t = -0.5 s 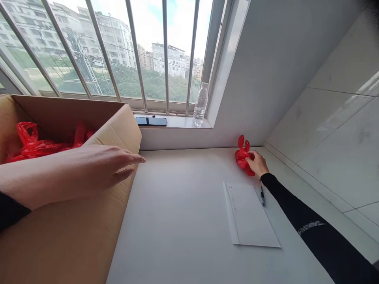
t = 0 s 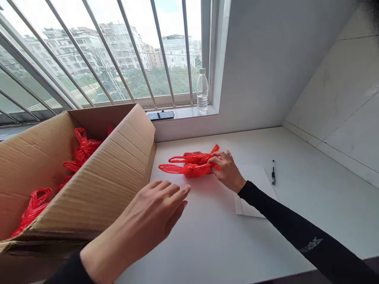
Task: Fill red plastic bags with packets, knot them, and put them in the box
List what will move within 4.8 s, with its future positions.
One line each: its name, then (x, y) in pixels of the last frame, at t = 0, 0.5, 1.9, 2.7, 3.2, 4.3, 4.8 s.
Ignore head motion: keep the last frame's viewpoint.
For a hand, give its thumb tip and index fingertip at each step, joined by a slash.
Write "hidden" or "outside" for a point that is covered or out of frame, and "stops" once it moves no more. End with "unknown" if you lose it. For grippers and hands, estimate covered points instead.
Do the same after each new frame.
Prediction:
red plastic bag: (194, 170) (207, 223) (213, 234) (210, 241) (211, 245) (210, 261) (214, 249)
left hand: (183, 201)/(188, 198) (197, 240)/(201, 231) (192, 245)/(195, 240) (207, 260)/(208, 240) (203, 259)/(201, 251) (175, 272)/(173, 266) (189, 275)/(182, 266)
right hand: (213, 167)/(208, 165) (233, 230)/(226, 227) (238, 233)/(235, 232) (224, 251)/(222, 242) (225, 253)/(226, 247) (235, 265)/(243, 276) (252, 249)/(253, 242)

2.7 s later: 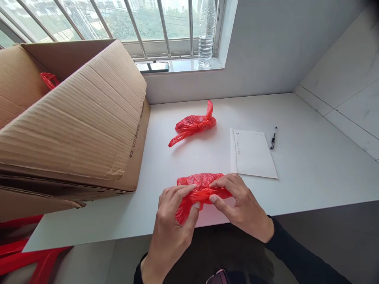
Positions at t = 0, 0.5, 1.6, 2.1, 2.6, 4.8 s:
red plastic bag: (200, 189) (201, 192) (198, 203) (203, 194) (206, 191) (198, 197)
left hand: (196, 203)/(198, 188) (192, 203)/(191, 196) (164, 211)/(163, 207) (177, 213)/(171, 207) (174, 201)/(174, 204) unknown
right hand: (213, 196)/(211, 190) (213, 198)/(215, 194) (222, 206)/(228, 213) (242, 193)/(243, 188) unknown

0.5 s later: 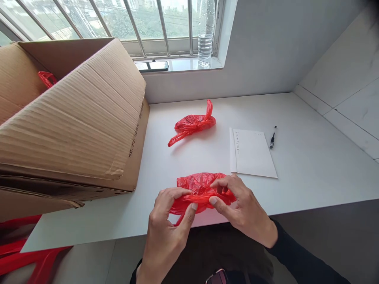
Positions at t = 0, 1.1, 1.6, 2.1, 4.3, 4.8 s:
red plastic bag: (200, 192) (198, 203) (203, 193) (206, 191) (198, 196) (198, 197)
left hand: (192, 202)/(190, 196) (163, 211)/(162, 207) (177, 213)/(171, 207) (173, 201)/(173, 203) unknown
right hand: (213, 197)/(214, 193) (222, 205)/(228, 213) (241, 192)/(242, 187) unknown

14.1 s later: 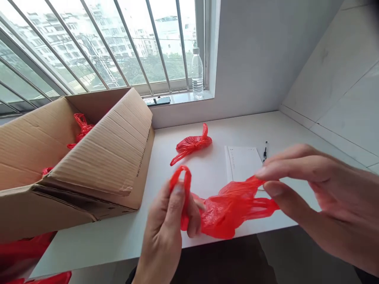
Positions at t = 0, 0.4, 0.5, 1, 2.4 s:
red plastic bag: (224, 211) (205, 224) (217, 222) (214, 221) (203, 208)
left hand: (184, 189)/(196, 197) (223, 208)/(222, 210) (219, 202)/(219, 216) (211, 189)/(217, 212) (176, 219)/(184, 197)
right hand: (263, 194)/(253, 185) (221, 219)/(201, 195) (221, 202)/(205, 186) (216, 191)/(213, 185) (227, 180)/(227, 185)

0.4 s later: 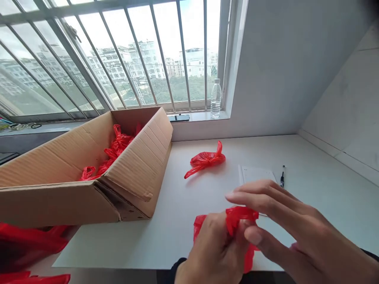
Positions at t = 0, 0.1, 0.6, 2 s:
red plastic bag: (228, 235) (237, 237) (234, 235) (219, 224)
left hand: (243, 224)/(241, 228) (240, 217)/(238, 233) (233, 204)/(237, 228) (192, 231)/(201, 210)
right hand: (246, 230)/(229, 206) (244, 216)/(230, 199) (238, 206)/(234, 201) (244, 200)/(244, 205)

